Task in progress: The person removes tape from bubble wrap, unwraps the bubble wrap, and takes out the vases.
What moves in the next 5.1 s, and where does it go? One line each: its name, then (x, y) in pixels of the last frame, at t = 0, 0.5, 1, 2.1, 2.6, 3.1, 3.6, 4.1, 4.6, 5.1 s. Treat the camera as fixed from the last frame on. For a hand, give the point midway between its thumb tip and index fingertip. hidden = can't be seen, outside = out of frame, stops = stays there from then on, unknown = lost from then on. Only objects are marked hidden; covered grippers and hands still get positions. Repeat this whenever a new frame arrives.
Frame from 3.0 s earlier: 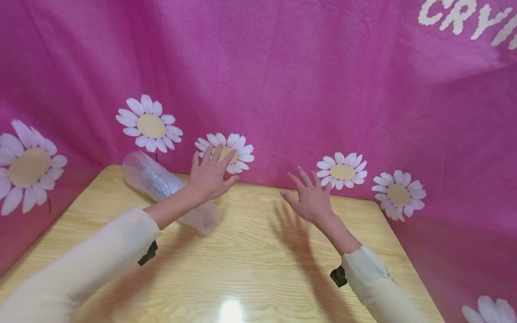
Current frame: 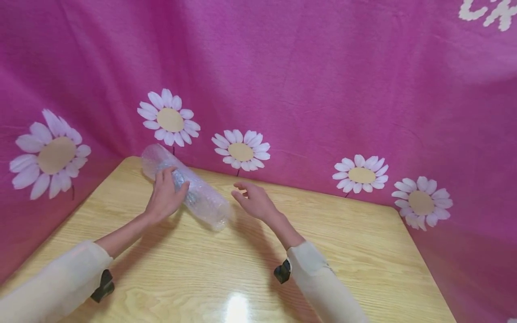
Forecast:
blue vase in clear bubble wrap: (187, 187) (186, 188) (186, 187) (186, 189) (187, 190) (187, 192) (189, 194) (191, 196) (194, 198) (200, 201)
left hand: (187, 175) (181, 175) (179, 178) (180, 179) (181, 180) (188, 186) (189, 186) (188, 187) (191, 187) (196, 189)
right hand: (237, 187) (225, 184) (217, 181) (206, 185) (205, 184) (204, 185) (203, 188) (205, 189) (208, 190) (213, 193)

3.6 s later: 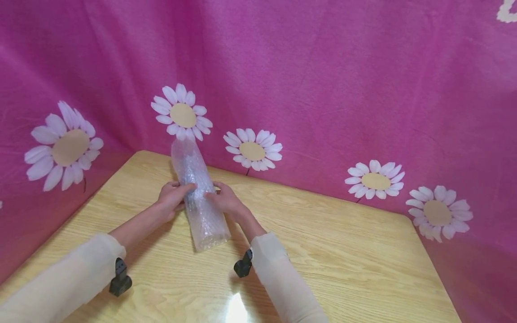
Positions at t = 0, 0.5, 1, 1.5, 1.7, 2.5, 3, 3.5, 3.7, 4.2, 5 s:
blue vase in clear bubble wrap: (199, 192) (201, 194) (204, 197) (210, 200) (214, 202) (231, 210) (246, 218) (259, 226) (264, 230) (275, 239) (282, 247)
left hand: (199, 184) (198, 184) (201, 185) (206, 187) (209, 188) (226, 195) (241, 200) (255, 208) (261, 212) (272, 221) (278, 230)
right hand: (212, 187) (214, 187) (217, 188) (223, 192) (226, 193) (243, 202) (258, 210) (271, 218) (276, 223) (287, 232) (293, 240)

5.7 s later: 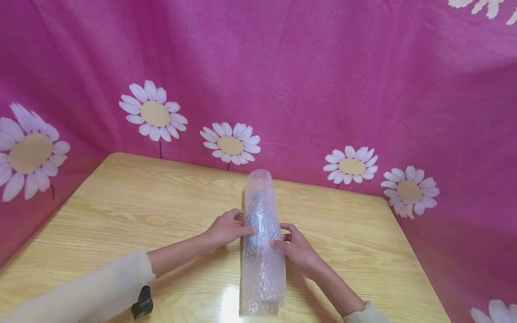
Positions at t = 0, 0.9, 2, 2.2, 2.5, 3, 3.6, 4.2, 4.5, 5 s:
left hand: (254, 218) (265, 223) stops

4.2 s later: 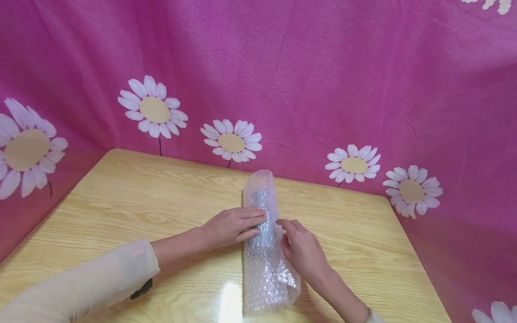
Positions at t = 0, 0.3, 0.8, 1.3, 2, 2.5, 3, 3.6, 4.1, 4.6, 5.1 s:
right hand: (283, 227) (278, 227) (272, 221) (272, 210) (275, 204) (273, 200) (272, 201) (273, 199) (274, 196) (280, 200) (290, 205)

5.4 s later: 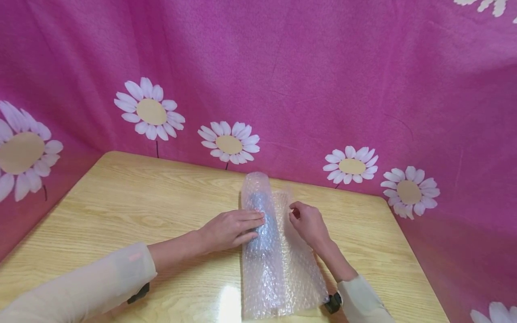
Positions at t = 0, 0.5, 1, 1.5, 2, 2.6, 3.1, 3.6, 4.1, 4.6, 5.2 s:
blue vase in clear bubble wrap: (264, 241) (264, 242) (264, 242) (263, 242) (263, 242) (263, 242) (263, 242) (262, 242) (258, 242) (253, 242) (246, 242)
right hand: (292, 209) (298, 214) (302, 217) (303, 218) (297, 219) (283, 216) (275, 218) (273, 219) (269, 219) (265, 219) (258, 217)

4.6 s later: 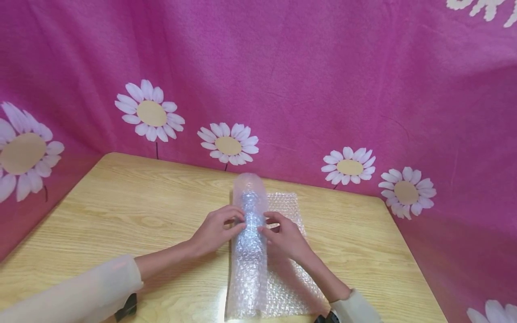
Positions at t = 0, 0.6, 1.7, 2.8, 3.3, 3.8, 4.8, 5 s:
blue vase in clear bubble wrap: (252, 241) (245, 242) (244, 240) (236, 240) (236, 241) (235, 240) (230, 240) (227, 240)
left hand: (250, 223) (240, 221) (247, 215) (232, 217) (233, 214) (236, 212) (229, 212) (226, 212)
right hand: (263, 219) (257, 218) (258, 221) (248, 218) (251, 217) (250, 219) (244, 218) (241, 218)

